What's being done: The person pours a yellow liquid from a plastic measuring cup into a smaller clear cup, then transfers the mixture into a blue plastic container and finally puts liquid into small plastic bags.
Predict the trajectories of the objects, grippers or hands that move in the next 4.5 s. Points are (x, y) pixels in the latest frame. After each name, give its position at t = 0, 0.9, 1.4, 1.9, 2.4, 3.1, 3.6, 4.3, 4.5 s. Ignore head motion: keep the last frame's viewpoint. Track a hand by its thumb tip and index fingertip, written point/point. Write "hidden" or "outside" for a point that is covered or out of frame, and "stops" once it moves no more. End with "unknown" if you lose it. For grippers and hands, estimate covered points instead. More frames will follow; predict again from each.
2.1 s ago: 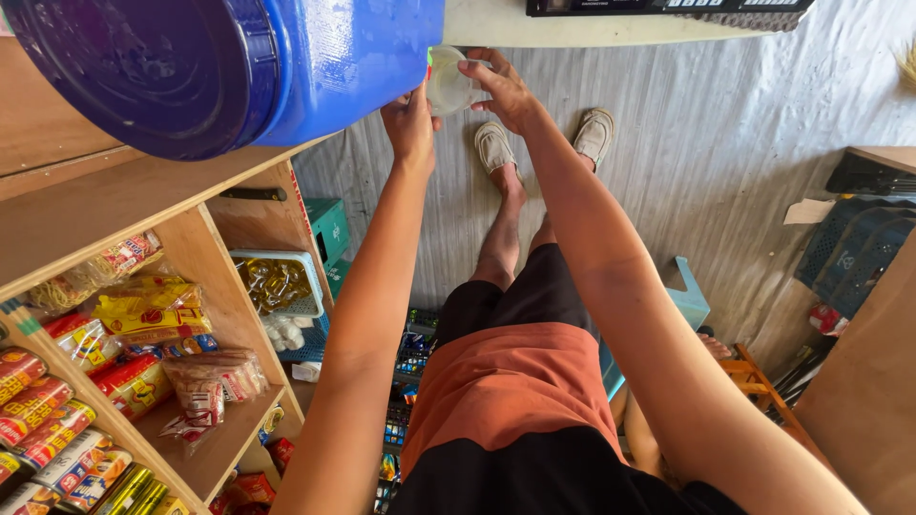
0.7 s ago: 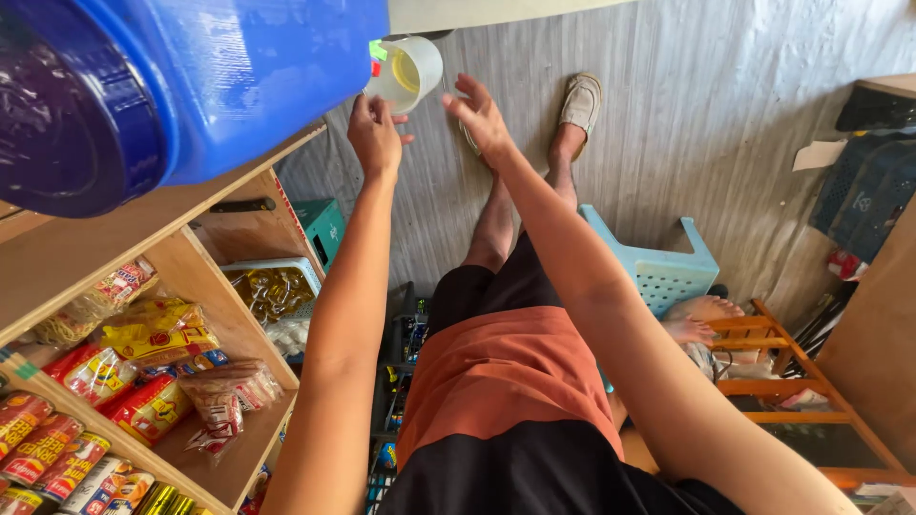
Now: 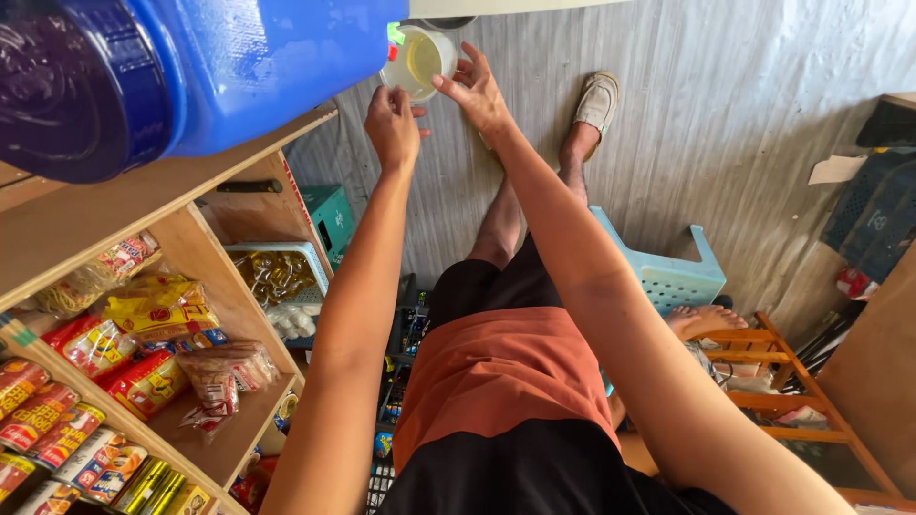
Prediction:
left hand: (400, 86)/(410, 98) (366, 59)/(373, 54) (371, 52)/(385, 64) (375, 52)/(377, 54) (366, 60)/(378, 56) (363, 58)/(378, 58) (361, 58)/(378, 58) (376, 59)/(374, 54) (367, 66)/(376, 65)

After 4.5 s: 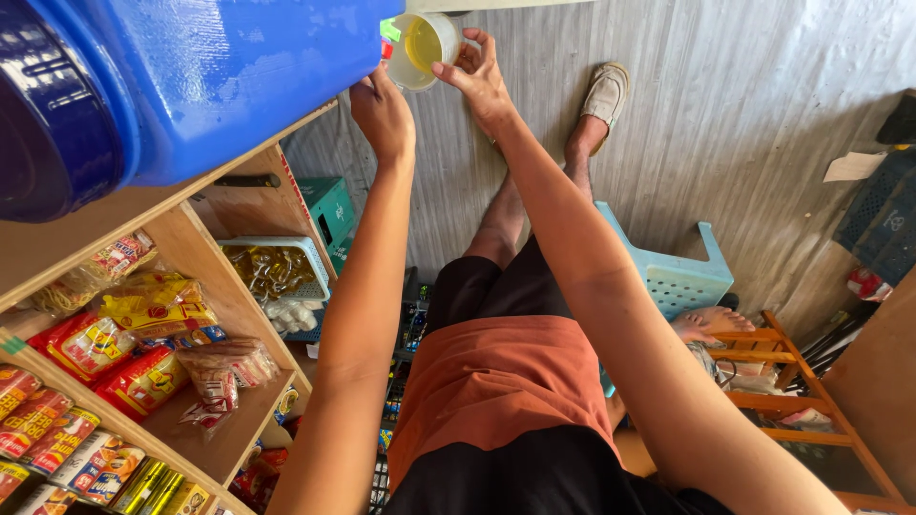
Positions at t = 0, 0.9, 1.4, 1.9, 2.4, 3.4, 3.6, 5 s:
clear plastic measuring cup: (422, 50) (422, 48) (423, 50) (422, 57) (425, 60) (424, 119) (424, 146) hidden
left hand: (370, 57)/(379, 56) (370, 52)/(378, 48) (385, 50)/(384, 44) (386, 52)/(389, 55) (388, 58)/(386, 53) (456, 146)/(372, 103) (454, 186)/(362, 135) unknown
right hand: (438, 68)/(464, 29) (440, 66)/(464, 28) (440, 68)/(462, 31) (441, 71)/(458, 35) (444, 75)/(451, 38) (455, 125)/(458, 76) (460, 159)/(468, 100) (627, 220)/(557, 148)

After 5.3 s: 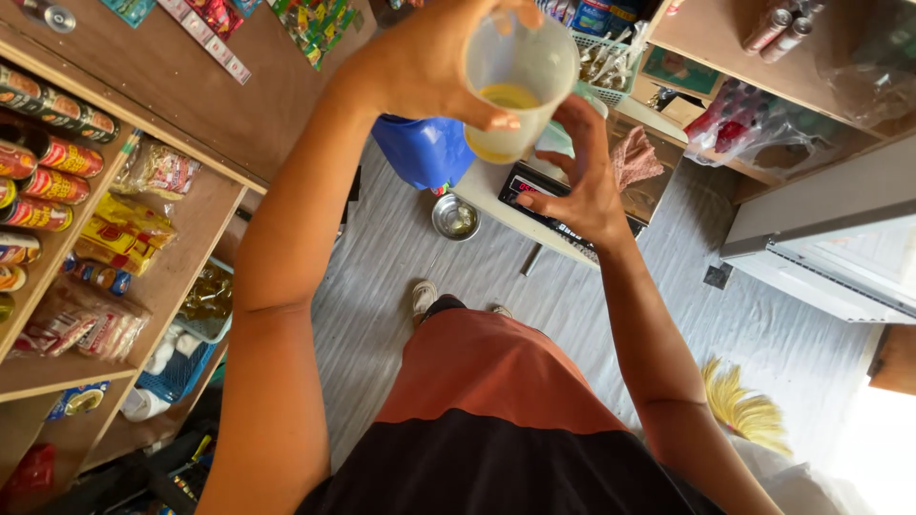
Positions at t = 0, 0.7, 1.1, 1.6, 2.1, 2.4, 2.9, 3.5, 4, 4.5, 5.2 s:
clear plastic measuring cup: (515, 82) (470, 95) (452, 90) (452, 86) (436, 84) (417, 75) (415, 78) (410, 71) (411, 71) (406, 72) (432, 59)
dark blue round jug lid: (386, 98) (398, 101) (402, 111) (389, 115) (365, 66) (349, 55) (348, 56) (346, 56) (343, 54) (342, 53) (338, 39)
left hand: (507, 120)/(521, 21) (375, 147)/(428, 51) (374, 147)/(419, 74) (352, 148)/(414, 80) (340, 111)/(364, 14) (327, 104)/(342, 1) (329, 106)/(348, 5) (329, 108)/(349, 7) (329, 107)/(349, 6) (330, 107)/(349, 6) (335, 100)/outside
right hand: (519, 196)/(560, 99) (445, 145)/(486, 63) (426, 134)/(472, 61) (422, 126)/(474, 59) (421, 125)/(458, 46) (418, 118)/(426, 35) (424, 120)/(421, 34) (420, 118)/(416, 27) (417, 117)/(419, 28) (414, 113)/(412, 31) (404, 109)/(442, 28)

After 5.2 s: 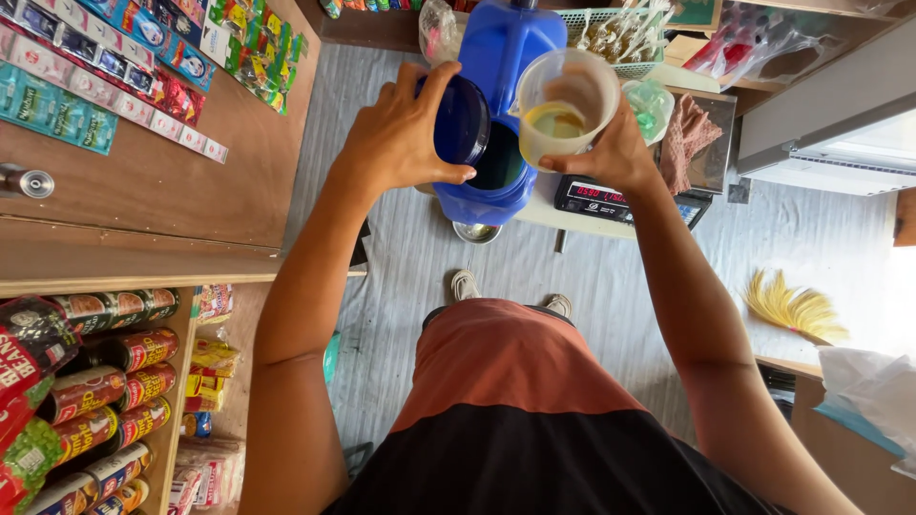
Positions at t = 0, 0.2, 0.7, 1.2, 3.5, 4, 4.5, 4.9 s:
clear plastic measuring cup: (565, 107) (580, 82) (578, 69) (568, 81) hidden hidden hidden (644, 213)
dark blue round jug lid: (458, 122) (481, 138) (495, 152) (494, 157) (478, 159) stops
left hand: (464, 182)/(452, 64) (482, 192)/(479, 82) (494, 200)/(510, 108) (485, 203)/(511, 115) unknown
right hand: (544, 167)/(567, 73) (550, 144)/(587, 48) (550, 132)/(589, 33) (543, 143)/(581, 42) (654, 128)/(617, 69) (647, 139)/(605, 108) (623, 202)/(590, 166) (697, 227)/(660, 181)

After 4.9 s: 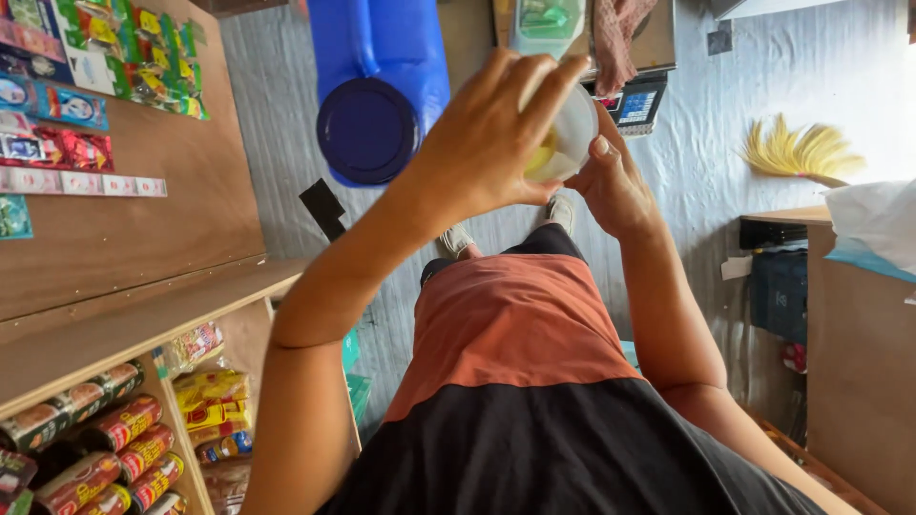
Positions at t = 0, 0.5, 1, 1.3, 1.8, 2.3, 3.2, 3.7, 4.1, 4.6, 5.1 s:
clear plastic measuring cup: (561, 132) (659, 99) (686, 51) (676, 27) (668, 21) (670, 18) (646, 38) stops
pink cloth rag: (617, 36) (617, 36) (617, 36) (617, 36) outside outside (546, 144) (548, 214) (530, 210) (498, 216) (485, 234)
left hand: (559, 184)/(580, 53) (677, 126)/(716, 16) (714, 62)/outside (712, 39)/outside (643, 42)/(635, 21) outside (580, 159)/(573, 135) (536, 215)/(542, 187) (516, 223)/(529, 203) (498, 242)/(500, 223) (486, 244)/(506, 219)
right hand: (605, 139)/(567, 89) (710, 81)/(678, 62) (734, 26)/(732, 15) (729, 3)/outside outside outside (577, 165)/(550, 160) (557, 233)/(534, 210) (567, 234)/(527, 219) (543, 238)/(536, 221) (521, 256)/(513, 217)

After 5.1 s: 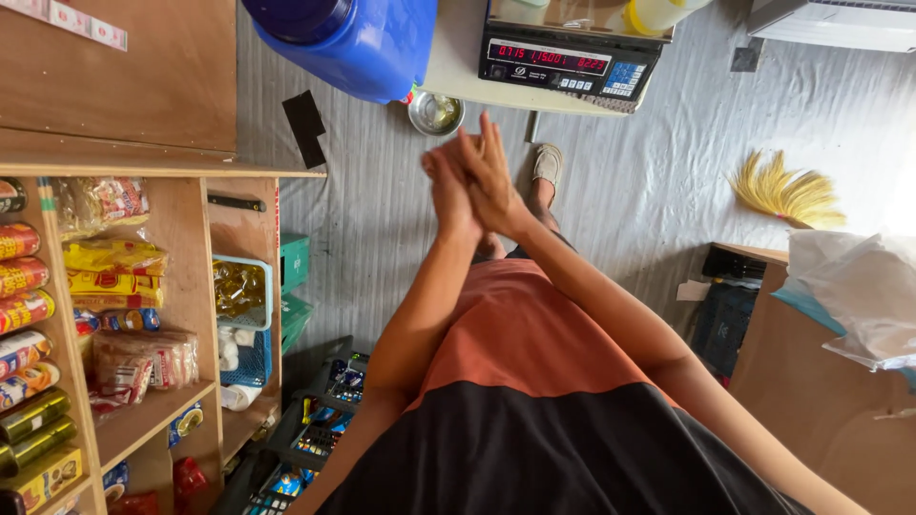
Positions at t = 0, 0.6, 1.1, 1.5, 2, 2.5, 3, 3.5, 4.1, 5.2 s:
pink cloth rag: (447, 154) (470, 136) (468, 124) (453, 111) (487, 107) (484, 139) (496, 125) (488, 130) outside outside
small clear plastic bag: hidden hidden hidden hidden hidden hidden hidden hidden (606, 2) outside
left hand: (436, 153)/(466, 139) (435, 118)/(460, 121) (453, 114)/(469, 126) (435, 108)/(456, 109) (488, 140)/(493, 92) (450, 140)/(510, 108) (501, 148)/(497, 120) (455, 99)/(462, 93) (517, 3)/outside outside
right hand: (467, 173)/(466, 128) (480, 166)/(474, 150) (496, 148)/(469, 131) (480, 157)/(468, 134) (523, 138)/(483, 111) (523, 138)/(500, 121) (514, 142)/(513, 126) (501, 161)/(502, 152) (638, 99)/(638, 86) outside

